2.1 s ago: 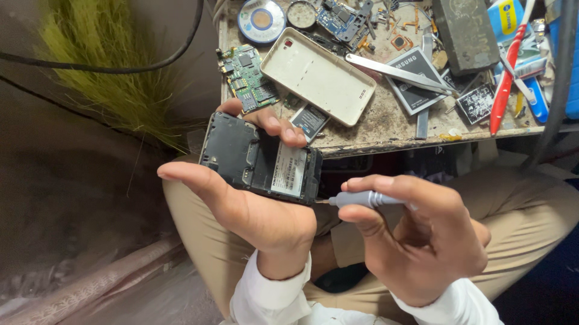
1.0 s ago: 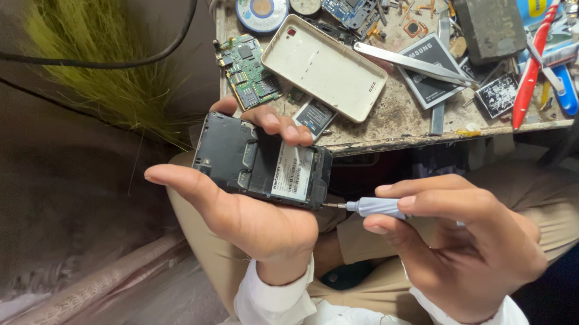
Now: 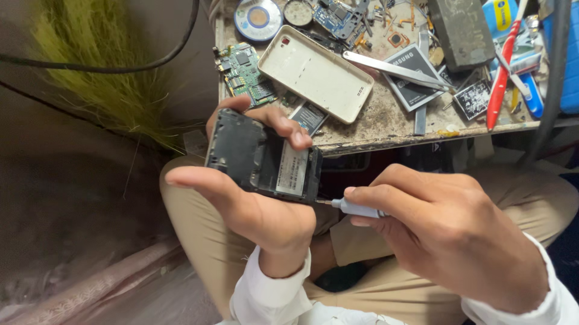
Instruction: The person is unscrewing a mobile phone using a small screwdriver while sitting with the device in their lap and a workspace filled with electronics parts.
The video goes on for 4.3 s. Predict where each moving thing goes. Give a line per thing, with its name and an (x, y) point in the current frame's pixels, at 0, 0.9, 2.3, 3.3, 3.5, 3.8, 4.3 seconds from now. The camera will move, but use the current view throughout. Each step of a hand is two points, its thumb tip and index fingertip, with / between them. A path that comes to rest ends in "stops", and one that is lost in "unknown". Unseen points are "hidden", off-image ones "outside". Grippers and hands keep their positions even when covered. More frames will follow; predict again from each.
black mobile phone without back cover: (264, 158) (274, 174) (239, 172) (250, 154) (244, 154) (265, 151) (279, 162)
silver precision screwdriver: (369, 209) (376, 212) (464, 107) (451, 79) (452, 91) (438, 104) (384, 186)
left hand: (161, 178)/(252, 116) (193, 217)/(263, 120) (123, 214)/(208, 122) (200, 164)/(210, 113) (190, 148)/(219, 100) (169, 153)/(261, 91) (205, 147)/(276, 99)
right hand: (379, 210)/(355, 190) (366, 202)/(377, 201) (466, 102)/(481, 89) (443, 94)/(470, 70) (454, 95)/(480, 68) (441, 107)/(486, 74) (390, 188)/(442, 143)

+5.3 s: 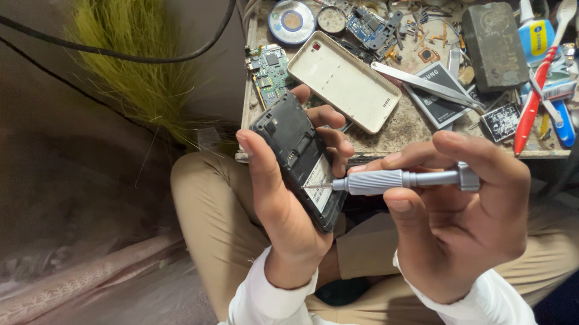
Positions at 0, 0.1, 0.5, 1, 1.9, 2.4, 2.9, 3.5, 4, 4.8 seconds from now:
black mobile phone without back cover: (300, 162) (301, 163) (307, 160) (329, 160) (327, 162) (322, 161) (327, 160) (326, 159) (326, 159) (320, 163)
silver precision screwdriver: (389, 181) (389, 182) (386, 190) (417, 195) (417, 205) (412, 209) (410, 204) (408, 205) (410, 205) (395, 195)
left hand: (235, 138)/(301, 99) (235, 137)/(302, 97) (252, 143)/(306, 96) (273, 162)/(331, 99) (273, 154)/(327, 100) (268, 156)/(321, 104) (274, 154)/(327, 100) (272, 155)/(326, 103) (271, 153)/(326, 106) (267, 137)/(324, 105)
right hand: (397, 188)/(449, 150) (395, 185)/(448, 146) (387, 194)/(410, 169) (398, 208)/(418, 174) (407, 221)/(416, 188) (400, 220)/(404, 188) (400, 211)/(394, 182) (393, 213)/(393, 179) (395, 222)/(402, 182) (395, 190)/(400, 170)

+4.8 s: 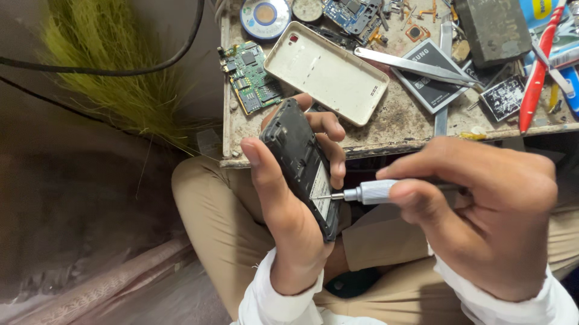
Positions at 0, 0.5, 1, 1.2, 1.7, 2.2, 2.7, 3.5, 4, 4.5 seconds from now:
silver precision screwdriver: (387, 191) (395, 184) (403, 202) (393, 199) (399, 201) (405, 204) (399, 189) (402, 199) (410, 196) (421, 169)
left hand: (239, 147)/(303, 103) (239, 143)/(303, 102) (252, 147)/(305, 103) (252, 145)/(305, 103) (243, 137)/(304, 110) (252, 143)/(308, 111) (256, 147)/(307, 109) (236, 151)/(307, 110) (217, 161)/(297, 109) (202, 154)/(306, 100)
right hand: (387, 186)/(391, 165) (375, 197)/(389, 170) (380, 212)/(390, 182) (386, 193)/(394, 180) (379, 205)/(392, 182) (379, 200)/(382, 178) (378, 197)/(388, 170) (375, 208)/(390, 173) (397, 204)/(405, 178) (402, 171)/(414, 148)

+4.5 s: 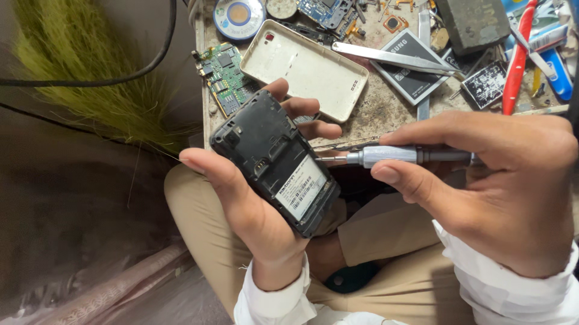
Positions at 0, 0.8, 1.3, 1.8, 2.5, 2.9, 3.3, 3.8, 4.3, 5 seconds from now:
black mobile phone without back cover: (276, 162) (277, 161) (277, 163) (284, 161) (300, 159) (294, 161) (292, 165) stops
silver precision screwdriver: (402, 156) (394, 152) (394, 154) (393, 157) (401, 148) (400, 145) (396, 149) (388, 161) (391, 154) (388, 153)
left hand: (174, 157)/(282, 95) (173, 156)/(283, 94) (171, 160)/(283, 94) (190, 163)/(287, 90) (230, 164)/(301, 94) (222, 158)/(299, 92) stops
right hand: (383, 160)/(393, 135) (371, 156)/(388, 132) (370, 156)/(386, 132) (373, 154)/(389, 136) (380, 142)/(398, 132) (368, 156)/(385, 122) (380, 160)/(393, 141) (383, 158)/(386, 137) (362, 171)/(379, 133) (373, 151)/(394, 137)

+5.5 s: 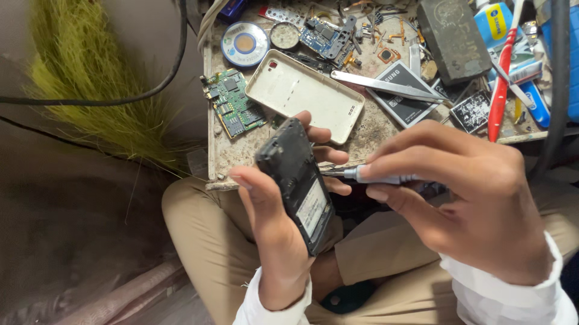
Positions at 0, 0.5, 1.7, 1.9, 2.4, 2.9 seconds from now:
right hand: (362, 191)/(361, 165) (376, 156)/(379, 148) (375, 196)/(380, 168) (363, 187)/(377, 158) (362, 198)/(369, 169) (366, 166)/(382, 147)

